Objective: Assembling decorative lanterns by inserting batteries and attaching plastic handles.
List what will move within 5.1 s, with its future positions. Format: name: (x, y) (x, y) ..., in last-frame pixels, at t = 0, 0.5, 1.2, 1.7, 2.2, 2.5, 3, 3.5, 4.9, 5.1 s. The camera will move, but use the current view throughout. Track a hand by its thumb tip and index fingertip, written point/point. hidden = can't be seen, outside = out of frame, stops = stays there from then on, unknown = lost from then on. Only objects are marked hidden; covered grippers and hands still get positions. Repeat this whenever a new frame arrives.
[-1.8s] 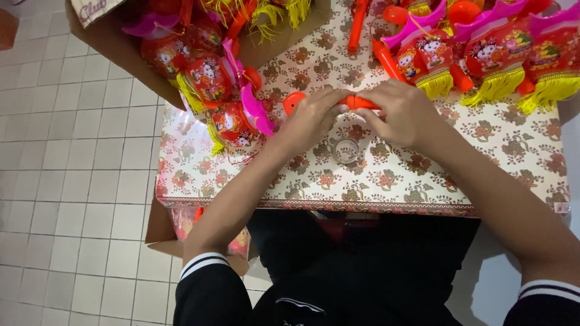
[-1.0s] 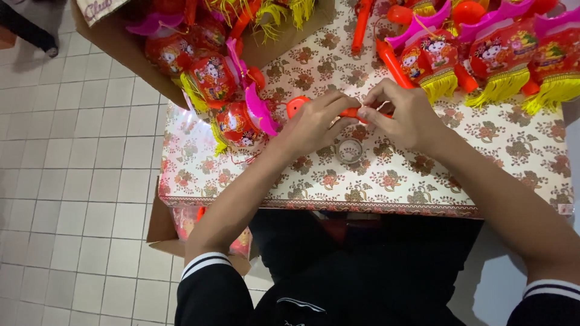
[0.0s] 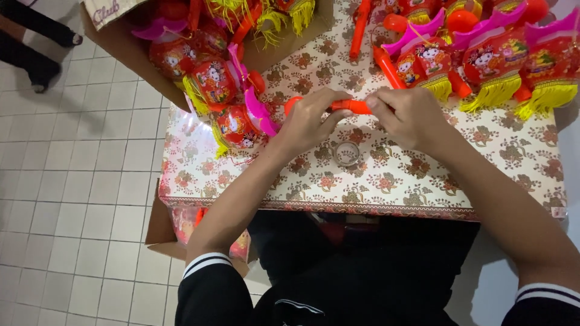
red lantern body with yellow fringe: (237, 127) (237, 127) (237, 127) (237, 127) (283, 108) (312, 97) (331, 83) (325, 84) (288, 79) (288, 79)
pink plastic lantern roof: (259, 112) (259, 112) (259, 112) (259, 112) (312, 95) (328, 79) (332, 45) (333, 50) (313, 66) (313, 66)
orange plastic lantern handle: (362, 107) (360, 108) (358, 109) (357, 115) (389, 75) (391, 72) (396, 63) (395, 68) (360, 106) (365, 112)
left hand: (352, 112)/(352, 97) (350, 112)/(350, 102) (349, 114)/(348, 102) (352, 123)/(350, 111) (323, 82)/(314, 62) (339, 112)/(302, 58) (326, 92)/(313, 58) (338, 101)/(308, 53) (343, 107)/(353, 81) (353, 116)/(349, 99)
right hand: (365, 102)/(379, 118) (365, 105)/(374, 113) (361, 109)/(364, 105) (362, 110)/(364, 124) (395, 71)/(382, 86) (396, 72)/(386, 59) (402, 74)/(388, 74) (404, 77)/(385, 83) (369, 107)/(367, 123) (363, 114)/(359, 115)

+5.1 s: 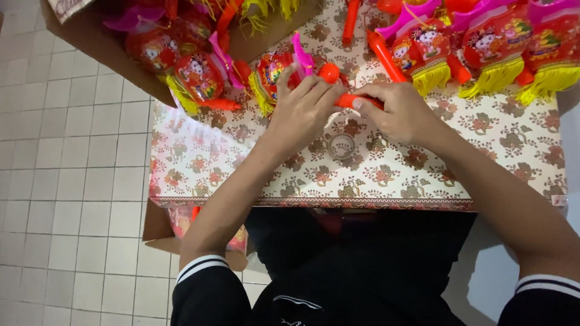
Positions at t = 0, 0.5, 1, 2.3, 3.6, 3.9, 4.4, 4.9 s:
orange plastic lantern handle: (358, 101) (359, 98) (357, 98) (360, 100) (357, 133) (357, 133) (361, 130) (368, 114)
left hand: (346, 107)/(341, 88) (343, 98)/(345, 85) (347, 103)/(346, 89) (336, 96)/(338, 92) (332, 91)/(335, 88) (334, 94)/(336, 89) (336, 97)/(336, 90) (342, 95)/(339, 83)
right hand: (356, 104)/(353, 105) (350, 105)/(345, 83) (353, 101)/(350, 86) (345, 110)/(353, 87) (354, 142)/(347, 132) (354, 144)/(352, 132) (357, 146)/(352, 139) (364, 140)/(342, 138)

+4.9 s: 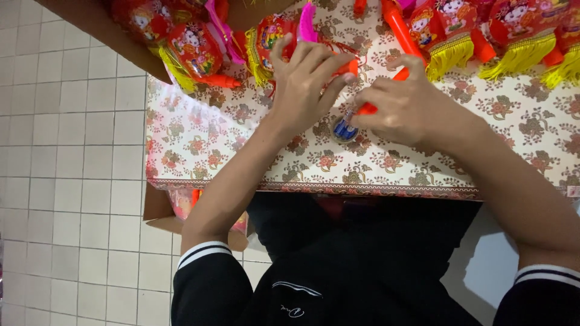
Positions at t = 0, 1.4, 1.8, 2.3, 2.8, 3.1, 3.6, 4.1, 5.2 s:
orange plastic lantern handle: (381, 95) (384, 84) (367, 88) (367, 92) (381, 91) (371, 90) stops
left hand: (354, 72)/(351, 59) (358, 91)/(358, 84) (354, 90)/(357, 82) (360, 96)/(361, 85) (361, 98)/(358, 88) (358, 96)/(357, 83) (357, 93)/(356, 78) (356, 93)/(353, 76) (358, 99)/(359, 79)
right hand: (374, 123)/(351, 120) (369, 96)/(382, 58) (365, 95)/(372, 88) (366, 98)/(366, 88) (367, 102)/(377, 85) (364, 99)/(375, 91) (367, 92)/(381, 85) (367, 91)/(384, 89) (374, 100)/(385, 99)

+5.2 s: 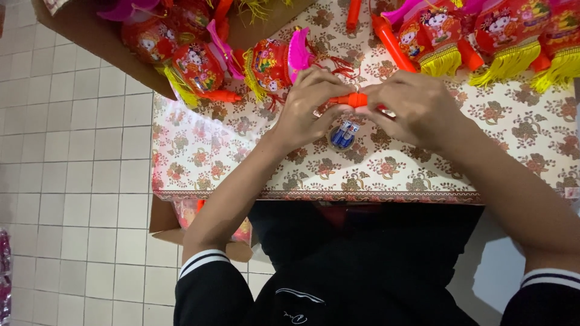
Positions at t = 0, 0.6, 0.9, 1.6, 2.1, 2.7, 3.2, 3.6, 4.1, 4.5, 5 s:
red lantern body with yellow fringe: (271, 64) (271, 64) (271, 64) (271, 64) (271, 64) (276, 68) (282, 62) (316, 68) (327, 73) (301, 61) (323, 72)
pink plastic lantern roof: (299, 52) (299, 52) (299, 52) (299, 52) (299, 52) (298, 62) (307, 51) (299, 34) (304, 36) (273, 25) (292, 47)
orange plastic lantern handle: (364, 101) (372, 96) (374, 86) (365, 88) (362, 91) (361, 74) (381, 49) (367, 60) (379, 36) hidden hidden
left hand: (352, 109)/(352, 91) (353, 102)/(351, 88) (347, 97)/(343, 80) (348, 98)/(340, 85) (347, 96)/(343, 81) (273, 55)/(296, 33) (312, 82)/(288, 26) (303, 56)/(304, 42) (287, 76)/(298, 61) (266, 61)/(292, 50) (296, 81)/(308, 89)
right hand: (367, 110)/(377, 109) (364, 104)/(361, 90) (364, 97)/(371, 75) (352, 107)/(360, 68) (353, 106)/(357, 83) (376, 72)/(363, 62) (385, 60)/(387, 30) (376, 70)/(385, 32) (350, 109)/(367, 98) (349, 108)/(354, 110) (349, 107)/(349, 64)

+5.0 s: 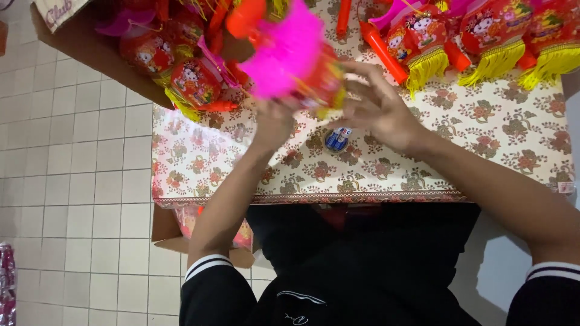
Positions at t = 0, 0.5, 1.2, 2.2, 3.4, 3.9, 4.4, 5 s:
red lantern body with yellow fringe: (313, 77) (320, 84) (314, 99) hidden (292, 82) (300, 82) (307, 82) (320, 104)
pink plastic lantern roof: (283, 54) (274, 68) (276, 67) (311, 144) (277, 43) (317, 55) (344, 76) (355, 98)
orange plastic lantern handle: hidden hidden hidden hidden (375, 64) (386, 62) (393, 58) (376, 87)
left hand: (287, 87)/(300, 94) (305, 111)/(305, 91) (281, 127)/(287, 120) (262, 94)/(273, 85) (269, 74)/(279, 60) (323, 99)/(293, 47) (334, 95)/(325, 70) (343, 130)/(328, 78)
right hand: (340, 110)/(338, 69) (346, 104)/(342, 111) (346, 114)/(334, 113) (346, 100)/(335, 74) (380, 68)/(355, 44) (380, 74)/(378, 61) (368, 87)/(372, 34) (345, 136)/(355, 71)

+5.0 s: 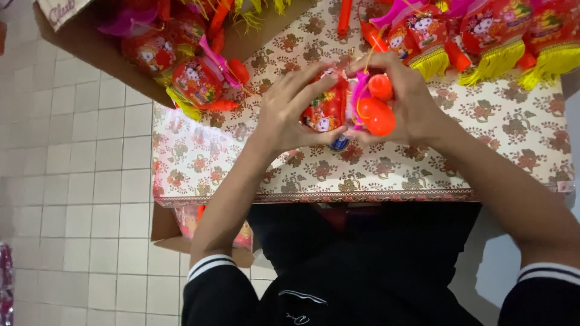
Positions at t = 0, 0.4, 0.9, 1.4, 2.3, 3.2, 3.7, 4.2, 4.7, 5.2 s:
red lantern body with yellow fringe: (324, 104) (318, 116) (327, 90) (336, 81) (307, 72) (298, 59) (310, 41) (303, 39) (268, 36) (269, 39)
pink plastic lantern roof: (360, 98) (354, 107) (375, 89) (383, 74) (405, 61) (389, 61) (359, 73) (339, 85) (311, 76) (313, 77)
orange plastic lantern handle: (381, 87) (375, 113) (402, 75) (412, 51) (462, 29) (439, 32) (413, 47) (395, 60) (374, 89) (361, 117)
left hand: (346, 130)/(332, 78) (317, 92)/(319, 74) (316, 99)/(308, 73) (338, 123)/(319, 54) (287, 69)/(292, 88) (264, 59)/(301, 72) (291, 68)/(320, 60) (297, 73)/(275, 52) (277, 63)/(256, 42) (286, 67)/(243, 40)
right hand: (349, 136)/(359, 71) (347, 152)/(346, 98) (363, 131)/(376, 55) (366, 105)/(378, 42) (397, 96)/(397, 61) (424, 44)/(380, 28) (377, 90)/(362, 41) (350, 108)/(355, 52) (382, 62)/(356, 46) (363, 70)/(386, 20)

